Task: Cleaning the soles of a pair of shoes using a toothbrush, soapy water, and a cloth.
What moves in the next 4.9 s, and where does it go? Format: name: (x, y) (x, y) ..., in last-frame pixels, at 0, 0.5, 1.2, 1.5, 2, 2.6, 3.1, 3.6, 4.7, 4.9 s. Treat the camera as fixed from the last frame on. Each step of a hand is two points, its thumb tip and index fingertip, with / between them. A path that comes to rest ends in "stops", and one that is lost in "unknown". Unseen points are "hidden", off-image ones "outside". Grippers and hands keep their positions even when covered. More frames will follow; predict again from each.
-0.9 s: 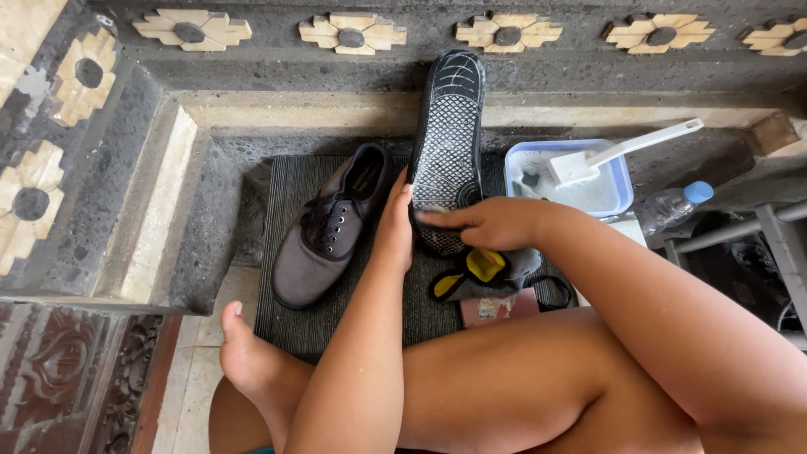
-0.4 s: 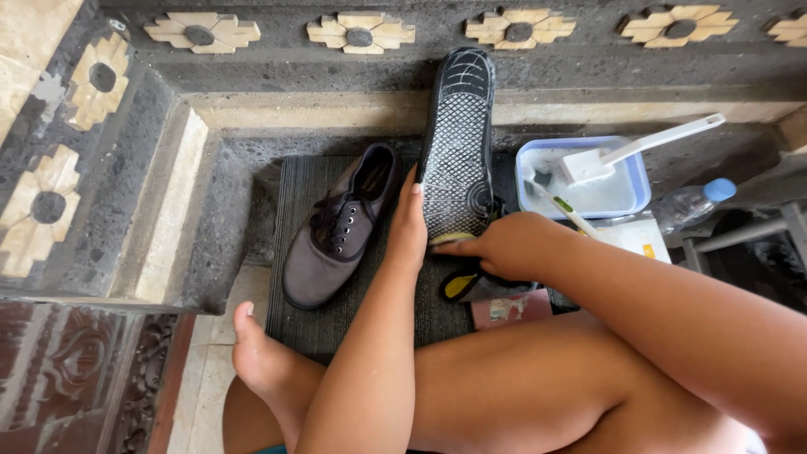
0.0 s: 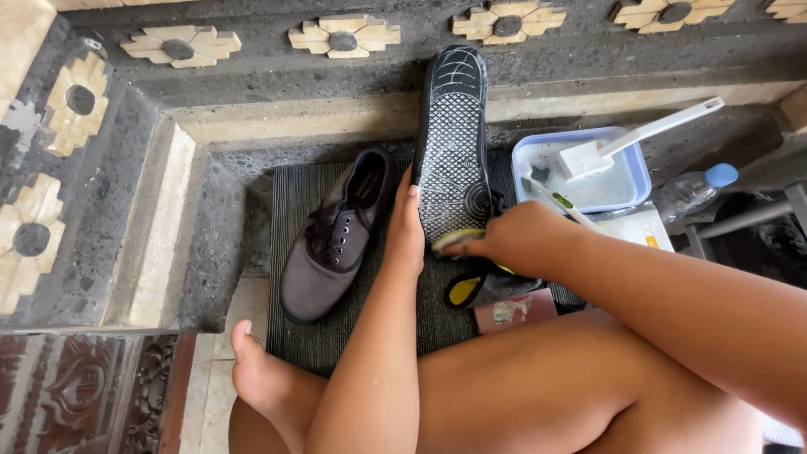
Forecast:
grey and yellow cloth: (487, 280) (489, 280) (501, 270) (494, 276) (487, 279) (497, 273) (495, 273) (502, 261) (510, 252) (512, 239)
left hand: (417, 182)/(415, 161) (414, 184)/(416, 165) (412, 185)/(415, 168) (412, 184)/(415, 168) (413, 186)/(415, 167) (409, 200)/(414, 180) (395, 195)/(411, 169) (381, 189)/(417, 163) (400, 188)/(409, 148) (414, 184)/(417, 144)
right hand: (496, 246)/(456, 248) (503, 257)/(454, 251) (508, 246)/(471, 240) (500, 251)/(468, 250) (494, 256)/(451, 249) (478, 221)/(442, 196) (464, 206)/(427, 190) (479, 172)/(441, 136) (486, 196)/(452, 162) (487, 158)/(448, 125)

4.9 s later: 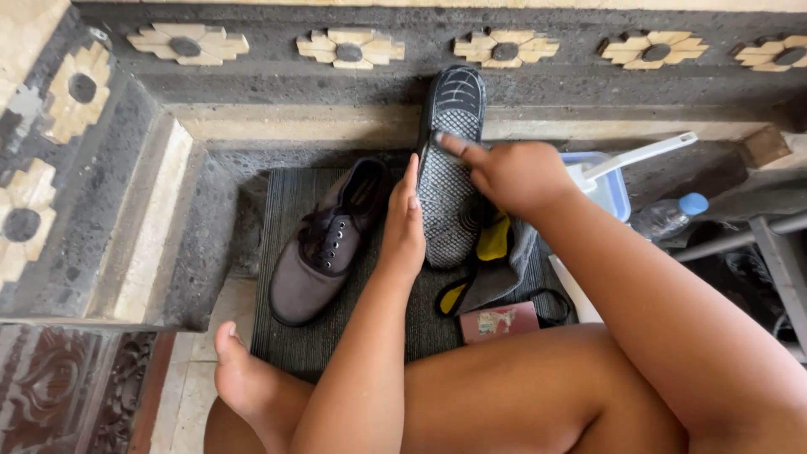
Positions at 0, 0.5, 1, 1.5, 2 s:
grey and yellow cloth: (501, 250) (514, 212) (513, 219) (517, 211) (509, 201)
right hand: (481, 171)/(445, 137) (511, 115)/(482, 70) (509, 121)/(498, 71) (521, 105)/(517, 55) (511, 128)/(512, 77)

